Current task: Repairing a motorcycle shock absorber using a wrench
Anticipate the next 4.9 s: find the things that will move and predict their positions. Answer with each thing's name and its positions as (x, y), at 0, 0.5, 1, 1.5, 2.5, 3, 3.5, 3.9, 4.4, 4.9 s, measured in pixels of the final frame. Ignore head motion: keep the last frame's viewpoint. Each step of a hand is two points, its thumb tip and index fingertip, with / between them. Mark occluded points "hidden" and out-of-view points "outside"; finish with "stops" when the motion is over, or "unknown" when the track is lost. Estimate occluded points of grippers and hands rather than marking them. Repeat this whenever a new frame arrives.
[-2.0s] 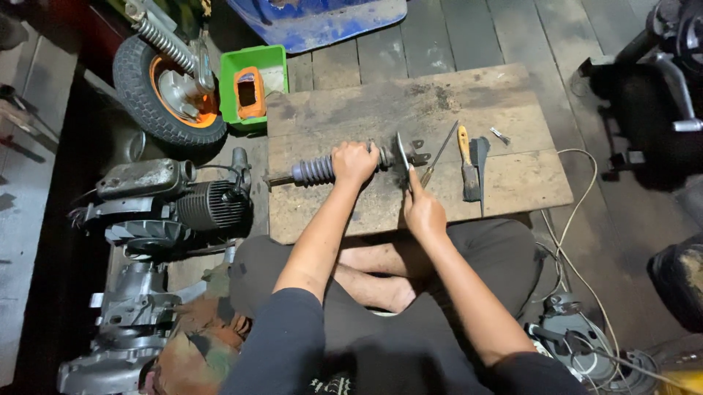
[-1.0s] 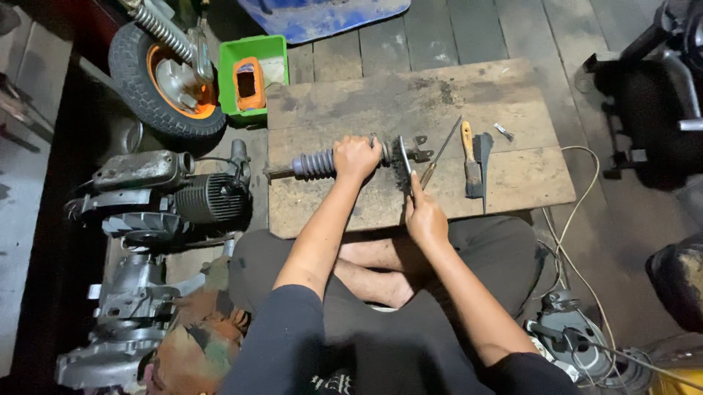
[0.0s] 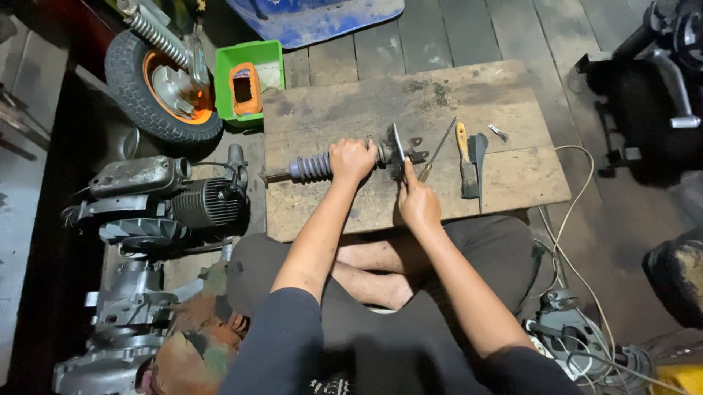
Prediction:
wire brush: (399, 155) (398, 152) (399, 153) (400, 158) (401, 170) (400, 157) (398, 146) (402, 168) (403, 172) (402, 163)
right hand: (402, 187)/(407, 159) (402, 183)/(406, 156) (404, 184)/(406, 158) (404, 190)/(408, 162) (407, 204)/(409, 176) (404, 190)/(408, 164) (401, 177)/(405, 149) (407, 200)/(410, 172) (408, 206)/(410, 177) (407, 196)/(409, 168)

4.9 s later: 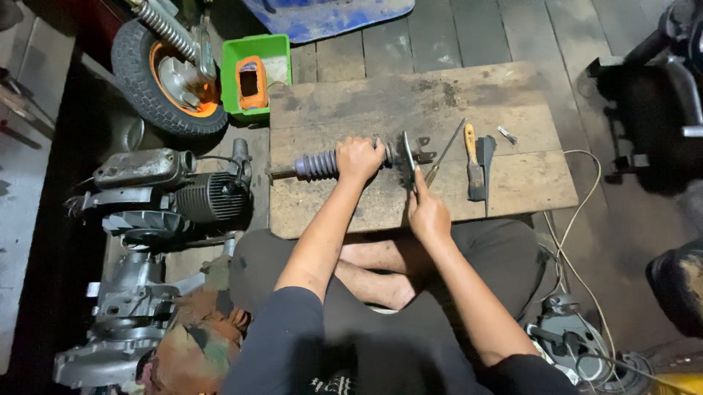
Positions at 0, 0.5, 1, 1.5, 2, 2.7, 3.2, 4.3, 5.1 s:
wire brush: (409, 163) (408, 157) (407, 150) (406, 149) (408, 163) (407, 150) (411, 172) stops
left hand: (380, 141)/(369, 148) (379, 141)/(369, 147) (380, 140)/(370, 147) (380, 140)/(369, 146) (380, 141)/(370, 147) (381, 141)/(370, 147) (379, 141)/(369, 148) (381, 149)/(370, 151) (385, 156)/(373, 156)
right hand: (412, 196)/(416, 169) (411, 190)/(416, 163) (408, 182)/(414, 154) (410, 180)/(415, 155) (411, 196)/(416, 168) (410, 181)/(415, 155) (414, 205)/(418, 177) (414, 202)/(417, 173) (417, 204)/(421, 177)

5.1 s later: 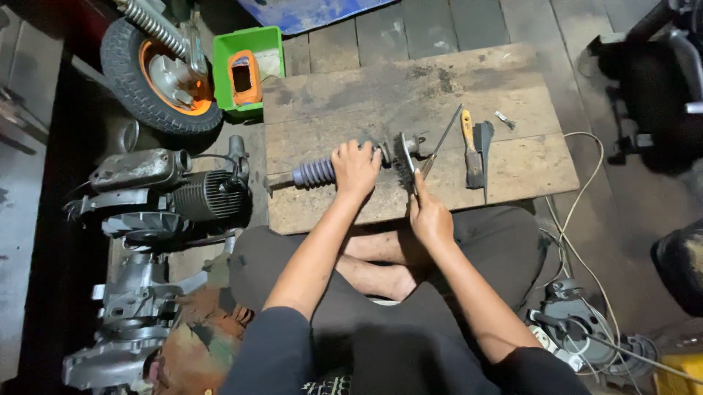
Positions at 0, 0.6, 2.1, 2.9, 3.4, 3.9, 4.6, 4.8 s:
wire brush: (408, 166) (400, 143) (407, 166) (405, 149) (410, 153) (406, 162) (408, 159) (404, 147)
right hand: (414, 199)/(417, 172) (405, 177)/(408, 148) (415, 201)/(415, 171) (413, 184)/(413, 152) (415, 186)/(416, 159) (414, 198)/(413, 167) (416, 193)/(416, 166) (409, 176)/(410, 153)

